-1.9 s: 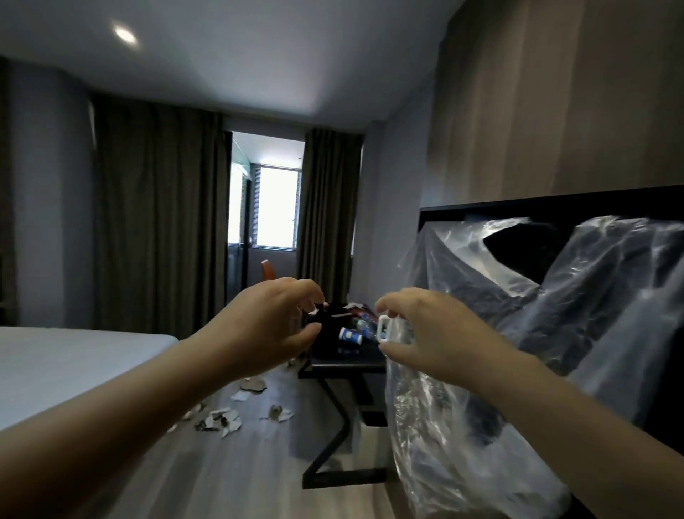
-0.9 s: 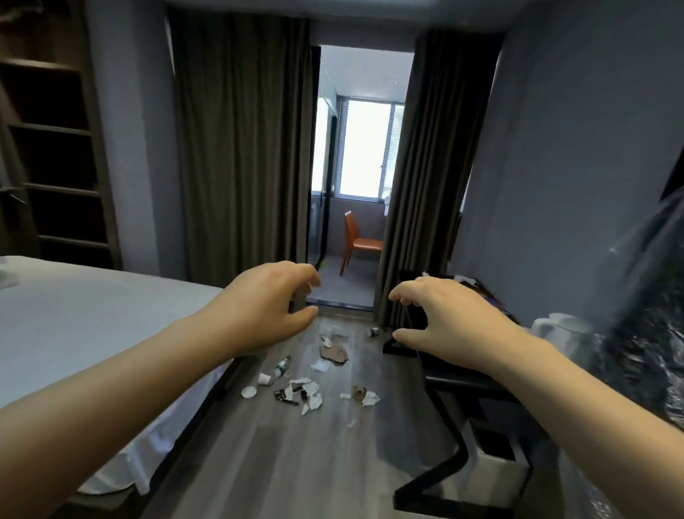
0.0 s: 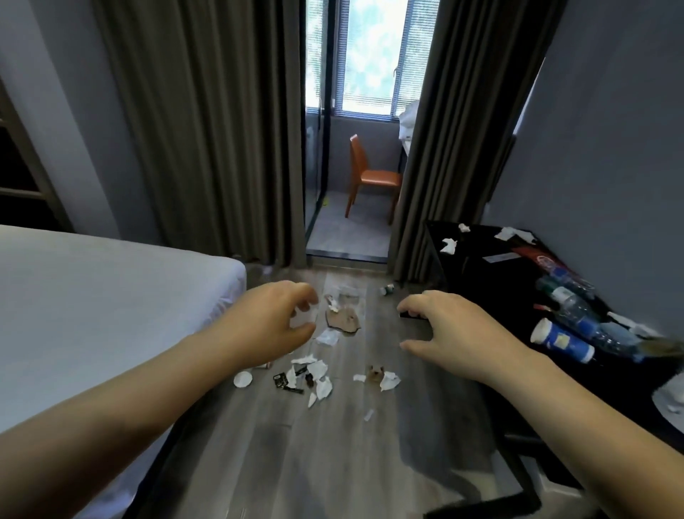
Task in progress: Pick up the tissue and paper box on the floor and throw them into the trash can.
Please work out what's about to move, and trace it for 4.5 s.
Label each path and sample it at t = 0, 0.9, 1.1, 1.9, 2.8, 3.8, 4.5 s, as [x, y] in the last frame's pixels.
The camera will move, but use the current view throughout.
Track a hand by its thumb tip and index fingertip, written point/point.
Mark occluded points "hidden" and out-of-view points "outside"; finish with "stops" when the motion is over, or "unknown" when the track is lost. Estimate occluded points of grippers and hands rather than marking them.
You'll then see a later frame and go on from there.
left hand: [316, 322]/[318, 305] [345, 261]/[348, 256] [356, 266]/[357, 264] [350, 342]/[350, 341] [364, 380]/[367, 369] [356, 377]/[357, 375] [337, 378]/[339, 377]
right hand: [400, 341]/[393, 305] [380, 278]/[380, 273] [390, 279]/[390, 278] [376, 357]/[377, 356] [370, 403]/[369, 398] [373, 397]/[374, 397] [378, 386]/[383, 380]

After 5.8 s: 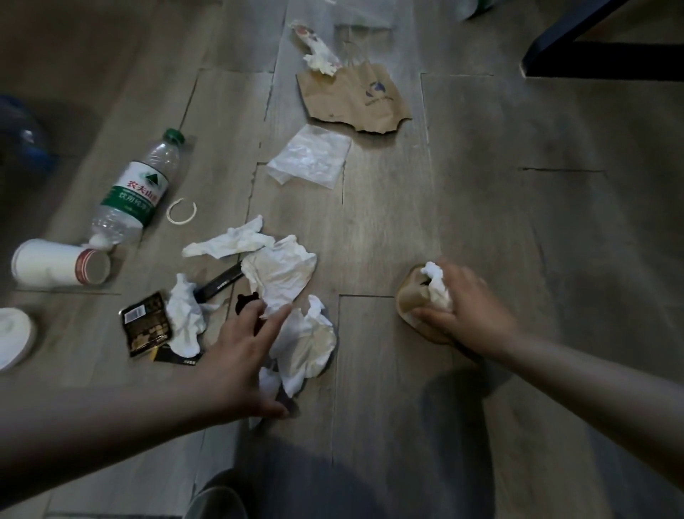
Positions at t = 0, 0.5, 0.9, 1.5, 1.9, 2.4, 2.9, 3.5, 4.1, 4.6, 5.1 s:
brown cardboard cup holder: [424, 306] [409, 317] [408, 320] [406, 323] [405, 324] [403, 322] [403, 323] [405, 325] [409, 324] [416, 316] [416, 314]
small crumpled white tissue: [436, 286] [421, 297] [422, 299] [418, 305] [417, 307] [416, 307] [416, 308] [417, 310] [425, 306] [433, 306] [432, 303]
bunch of white tissues with black wrapper: [286, 300] [285, 308] [294, 299] [290, 285] [288, 278] [293, 282] [297, 287] [304, 286] [310, 286] [331, 287] [357, 319]
left hand: [291, 414]/[290, 299] [274, 379]/[266, 339] [308, 346]/[253, 277] [303, 326]/[269, 250] [282, 315]/[246, 220] [293, 324]/[282, 253] [292, 319]/[283, 265] [300, 313]/[284, 271] [304, 313]/[290, 277] [325, 309]/[314, 276] [378, 345]/[340, 305]
right hand: [415, 310]/[430, 260] [399, 325]/[412, 274] [400, 327]/[413, 273] [398, 329]/[410, 273] [398, 330]/[408, 275] [399, 330]/[410, 275] [399, 331]/[410, 276] [399, 331]/[411, 276] [404, 330]/[418, 277] [413, 319]/[433, 274] [412, 320]/[434, 274]

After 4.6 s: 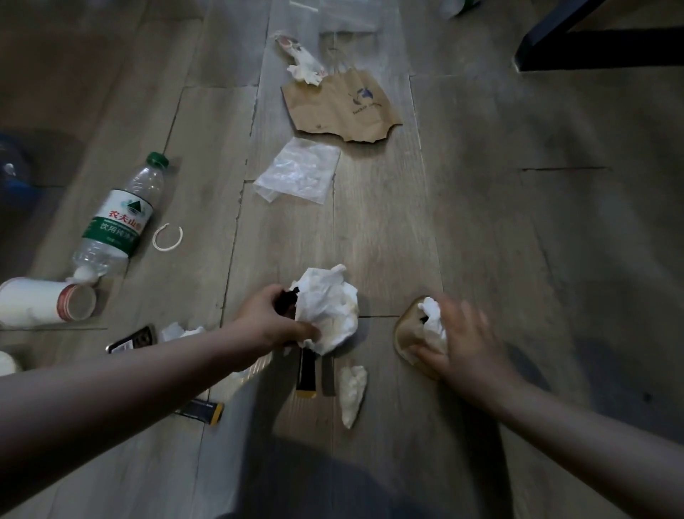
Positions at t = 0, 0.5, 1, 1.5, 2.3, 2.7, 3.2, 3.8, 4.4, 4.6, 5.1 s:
brown cardboard cup holder: [416, 335] [417, 333] [433, 342] [439, 341] hidden hidden hidden hidden hidden hidden hidden
small crumpled white tissue: [433, 324] [432, 322] [449, 323] [461, 323] hidden hidden hidden hidden hidden hidden hidden
bunch of white tissues with black wrapper: [324, 309] [354, 343] [360, 341] [350, 330] hidden hidden hidden hidden hidden hidden hidden
left hand: [317, 337]/[305, 301] [375, 374]/[333, 329] [370, 388]/[339, 330] [353, 376]/[351, 326] unknown
right hand: [411, 342]/[431, 291] [411, 343]/[432, 291] [424, 348]/[446, 296] [429, 344]/[457, 289] unknown

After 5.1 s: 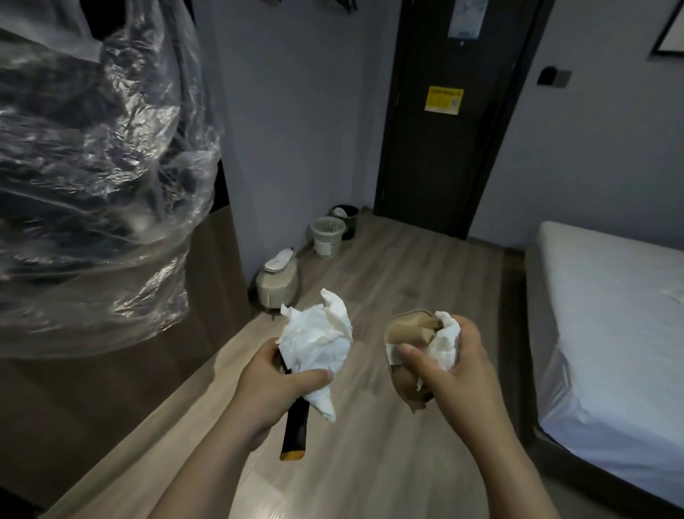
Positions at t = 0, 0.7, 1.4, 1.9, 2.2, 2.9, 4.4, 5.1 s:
brown cardboard cup holder: [413, 354] [374, 227] [397, 181] [382, 183] [378, 205] [345, 311] [340, 315] [379, 199]
small crumpled white tissue: [444, 340] [390, 218] [408, 175] [391, 177] [385, 200] [347, 308] [344, 311] [384, 196]
bunch of white tissues with black wrapper: [316, 344] [325, 220] [354, 181] [345, 186] [338, 203] [313, 306] [313, 303] [350, 192]
left hand: [329, 378]/[315, 354] [328, 229]/[322, 222] [360, 185]/[354, 187] [350, 187]/[345, 192] [345, 206]/[339, 207] [319, 309]/[311, 307] [318, 305]/[311, 305] [357, 197]/[346, 194]
right hand: [405, 351]/[435, 315] [370, 224]/[388, 206] [394, 177]/[407, 168] [377, 180]/[389, 176] [374, 204]/[383, 199] [343, 311]/[343, 307] [339, 317]/[339, 310] [379, 201]/[378, 195]

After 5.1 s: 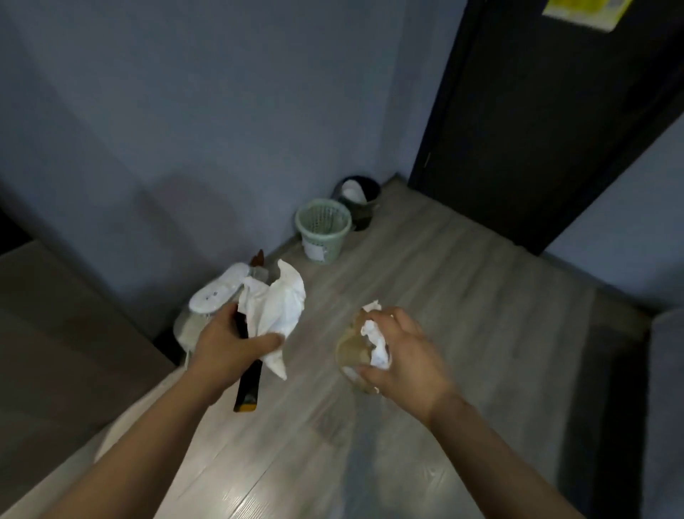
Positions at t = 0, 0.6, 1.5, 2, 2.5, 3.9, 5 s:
brown cardboard cup holder: [356, 354] [438, 164] [448, 40] [448, 39] [410, 58] [375, 171] [371, 179]
small crumpled white tissue: [375, 342] [466, 160] [468, 39] [463, 38] [419, 55] [376, 167] [372, 176]
bunch of white tissues with black wrapper: [271, 312] [340, 113] [384, 12] [393, 24] [367, 40] [353, 165] [360, 175]
left hand: [286, 340]/[263, 313] [358, 143]/[334, 121] [392, 25]/[378, 22] [404, 29]/[385, 35] [376, 38]/[362, 52] [360, 167]/[351, 169] [367, 174]/[353, 180]
right hand: [350, 373]/[361, 327] [435, 177]/[457, 116] [440, 42]/[460, 13] [447, 38]/[458, 13] [404, 53]/[413, 40] [375, 167]/[372, 164] [380, 178]/[377, 178]

